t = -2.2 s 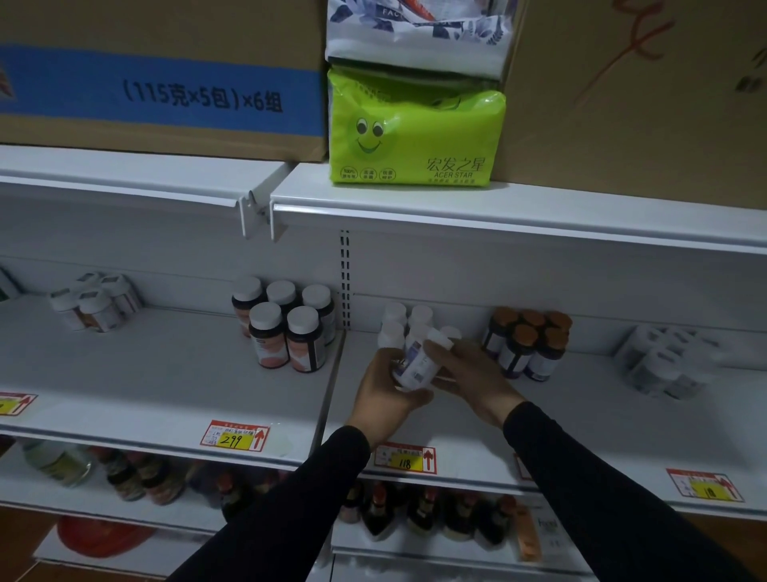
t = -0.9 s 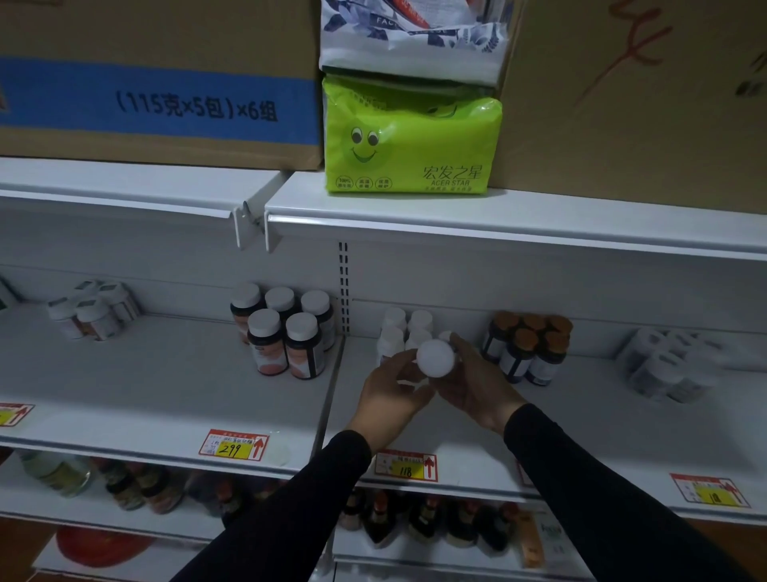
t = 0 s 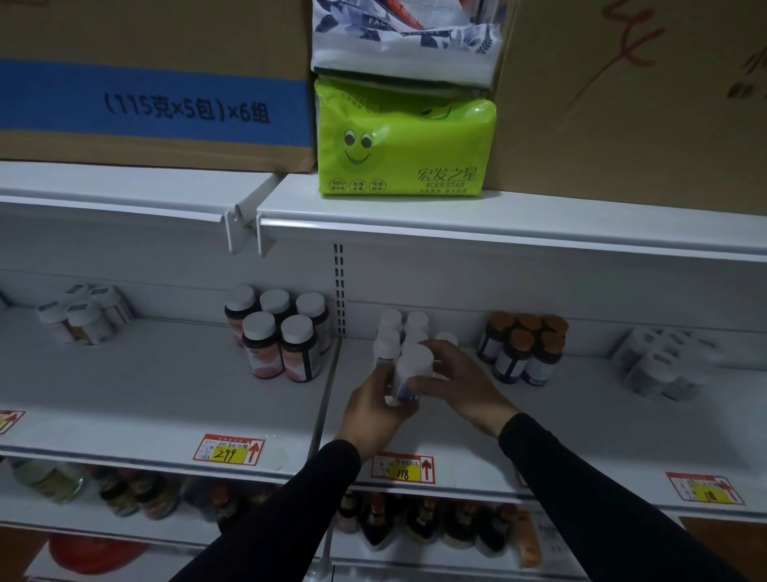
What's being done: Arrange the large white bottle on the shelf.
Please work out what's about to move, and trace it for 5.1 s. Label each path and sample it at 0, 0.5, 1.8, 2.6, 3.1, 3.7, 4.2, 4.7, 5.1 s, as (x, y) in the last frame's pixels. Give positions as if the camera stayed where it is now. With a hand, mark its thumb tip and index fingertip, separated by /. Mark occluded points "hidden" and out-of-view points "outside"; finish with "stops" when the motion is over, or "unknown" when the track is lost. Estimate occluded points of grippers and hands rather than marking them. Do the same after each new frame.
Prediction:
white bottle with purple label: (412, 371) (441, 355) (442, 327) (441, 325) hidden hidden hidden hidden (444, 324)
white bottle with purple label: (415, 338) (415, 338) (415, 338) (415, 338) (408, 346) (414, 335) (425, 365) (424, 365) (417, 365)
left hand: (415, 399)/(408, 376) (404, 417)/(380, 400) (399, 427)/(375, 400) (399, 428)/(375, 399) (399, 429)/(375, 406) (399, 432)/(375, 411) (411, 379)/(416, 359) (424, 376)/(427, 364) (419, 374)/(412, 360)
right hand: (407, 382)/(411, 349) (438, 348)/(443, 333) (435, 328)/(445, 321) (445, 316)/(454, 307) (410, 344)/(421, 330) (422, 333)/(430, 312) (426, 331)/(431, 333) (429, 328)/(419, 330) (428, 331)/(417, 335)

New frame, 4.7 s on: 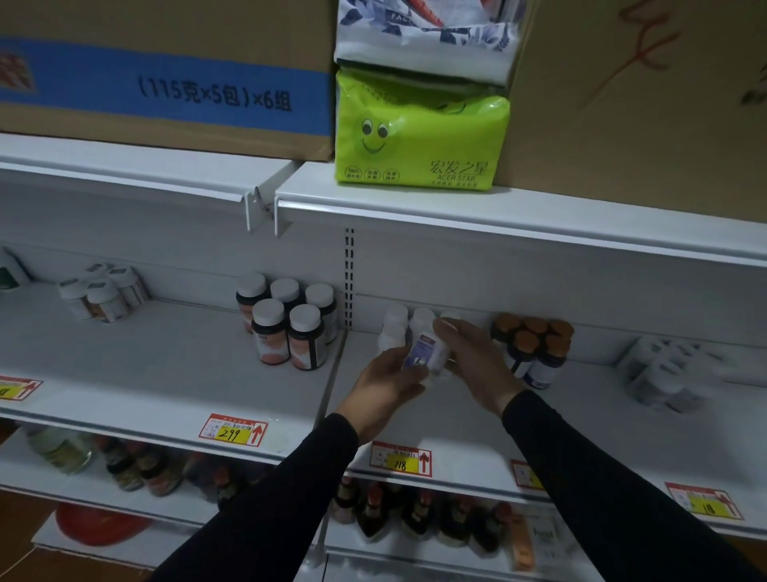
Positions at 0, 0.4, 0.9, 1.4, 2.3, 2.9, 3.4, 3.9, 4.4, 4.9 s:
white bottle with purple label: (427, 350) (421, 353) (420, 358) (414, 361) (432, 353) (412, 355) (408, 357) (429, 361) (421, 367) (417, 370)
left hand: (427, 369)/(431, 357) (422, 367)/(416, 353) (406, 355)/(415, 361) (386, 350)/(419, 382) (394, 353)/(416, 376) (391, 354)/(413, 368) (389, 359)/(406, 364) (391, 415)/(371, 383) (390, 420)/(369, 386) (388, 425)/(366, 401)
right hand: (435, 322)/(425, 324) (434, 326)/(422, 329) (429, 326)/(423, 332) (425, 329)/(414, 332) (439, 318)/(424, 331) (407, 355)/(412, 326) (399, 368)/(409, 331) (422, 362)/(436, 337) (410, 370)/(424, 352) (405, 379)/(423, 365)

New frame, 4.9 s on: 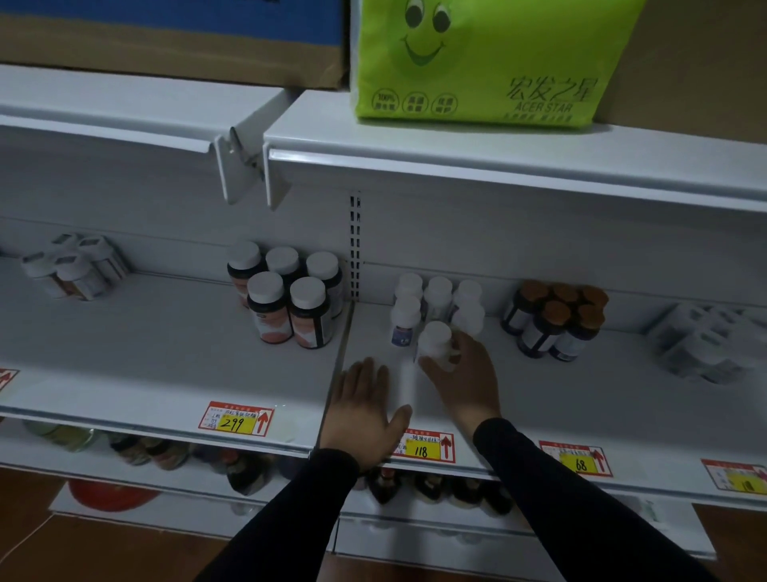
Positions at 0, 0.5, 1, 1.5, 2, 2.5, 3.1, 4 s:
white bottle with purple label: (434, 346) (434, 332) (433, 327) (435, 324) stops
white bottle with purple label: (437, 298) (437, 298) (437, 298) (437, 298) (437, 298) (437, 298) (437, 289) (452, 271)
right hand: (422, 358)/(441, 342) (426, 347)/(438, 360) (423, 340)/(432, 358) (426, 337)/(436, 354) (429, 339)/(436, 356) (455, 288)/(461, 300) (428, 285)/(444, 294) (458, 257)/(471, 242)

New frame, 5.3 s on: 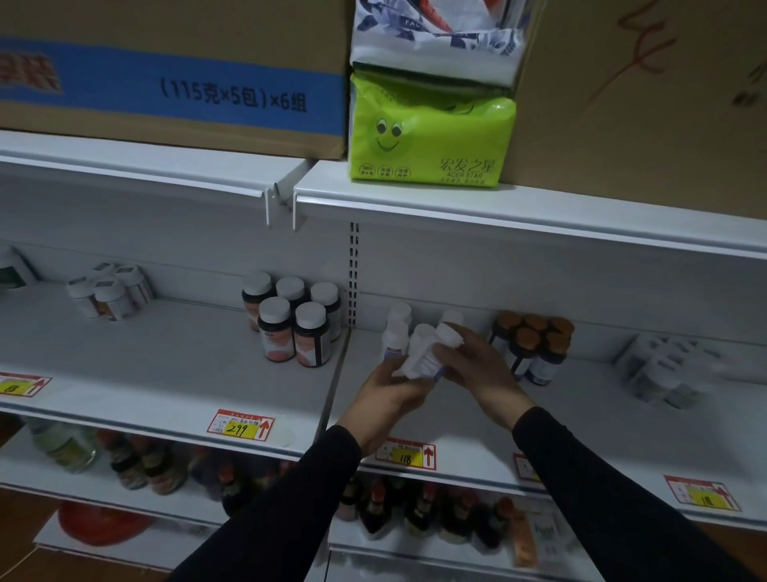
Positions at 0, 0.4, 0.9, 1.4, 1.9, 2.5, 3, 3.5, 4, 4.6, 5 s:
white bottle with purple label: (430, 353) (429, 358) (429, 359) (428, 357) (437, 358) (430, 361) (419, 364) (430, 334) (434, 301) (428, 311) (425, 314)
left hand: (431, 382)/(427, 362) (437, 386)/(424, 357) (434, 390)/(423, 358) (434, 386)/(429, 364) (418, 354)/(431, 366) (411, 353)/(426, 368) (428, 389)/(423, 366) (404, 398)/(389, 374) (399, 424)/(377, 404) (399, 421)/(379, 398) (398, 420)/(378, 395)
right hand: (435, 345)/(435, 322) (427, 346)/(428, 327) (433, 353)/(431, 331) (433, 359)/(426, 333) (444, 335)/(431, 344) (439, 341)/(430, 340) (426, 350)/(421, 341) (435, 324)/(440, 311) (434, 291)/(443, 282) (427, 308)/(436, 300) (421, 316)/(432, 319)

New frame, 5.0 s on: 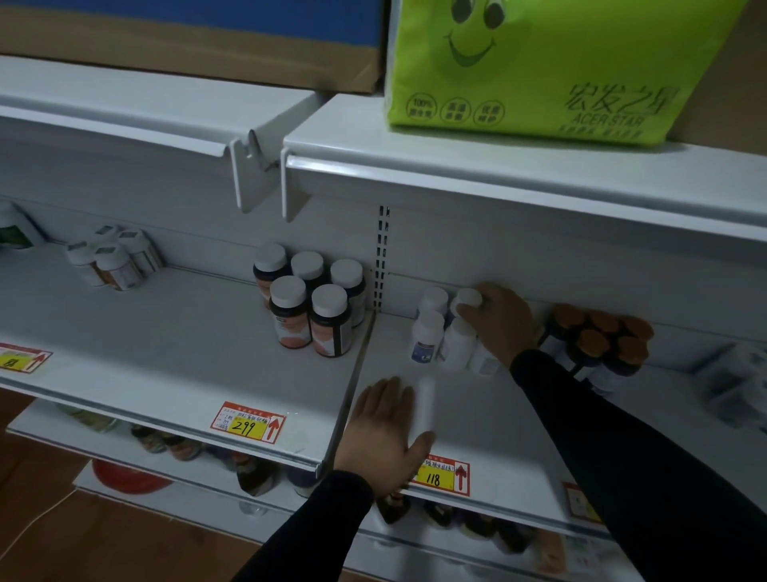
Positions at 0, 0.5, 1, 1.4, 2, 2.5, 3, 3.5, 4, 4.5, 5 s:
white bottle with purple label: (434, 301) (434, 301) (434, 301) (432, 300) (439, 290) (470, 298) (469, 339) (464, 354) (461, 355) (459, 357) (468, 360)
left hand: (427, 430)/(404, 395) (427, 432)/(405, 396) (427, 432)/(405, 396) (427, 432)/(405, 396) (427, 434)/(405, 398) (416, 383)/(409, 367) (447, 354)/(462, 358) (468, 379)/(460, 357) (466, 383)/(453, 353) (471, 403)/(449, 348) (448, 362)/(458, 354)
right hand: (460, 307)/(473, 310) (463, 306)/(475, 302) (444, 301)/(455, 294) (423, 294)/(443, 304) (439, 275)/(451, 270) (492, 259)/(495, 258) (490, 294)/(471, 307) (476, 328)/(467, 323) (468, 336)/(460, 327) (461, 341)/(455, 327) (482, 328)/(462, 331)

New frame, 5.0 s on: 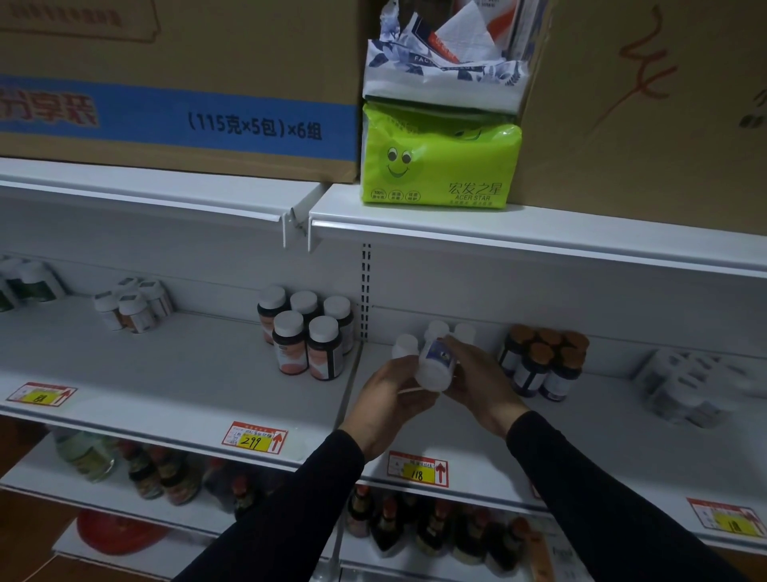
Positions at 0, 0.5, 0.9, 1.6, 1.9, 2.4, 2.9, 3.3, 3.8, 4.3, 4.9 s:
white bottle with purple label: (436, 365) (443, 360) (427, 365) (424, 376) (424, 378) (406, 309) (410, 312) (414, 323) stops
left hand: (420, 365)/(428, 360) (405, 350)/(425, 356) (434, 384)/(436, 370) (421, 361)/(417, 349) (433, 362)/(428, 360) (413, 286)/(399, 290) (415, 302)/(409, 295) (419, 321)/(412, 313) (418, 330)/(408, 322) (417, 360)/(405, 347) (408, 361)/(402, 351)
right hand: (445, 339)/(431, 344) (452, 335)/(432, 361) (428, 360)/(423, 343) (415, 379)/(414, 363) (415, 384)/(412, 364) (440, 419)/(455, 395) (442, 430)/(456, 412) (444, 432)/(459, 422) (443, 434)/(459, 417) (443, 432)/(459, 418) (446, 424)/(455, 402)

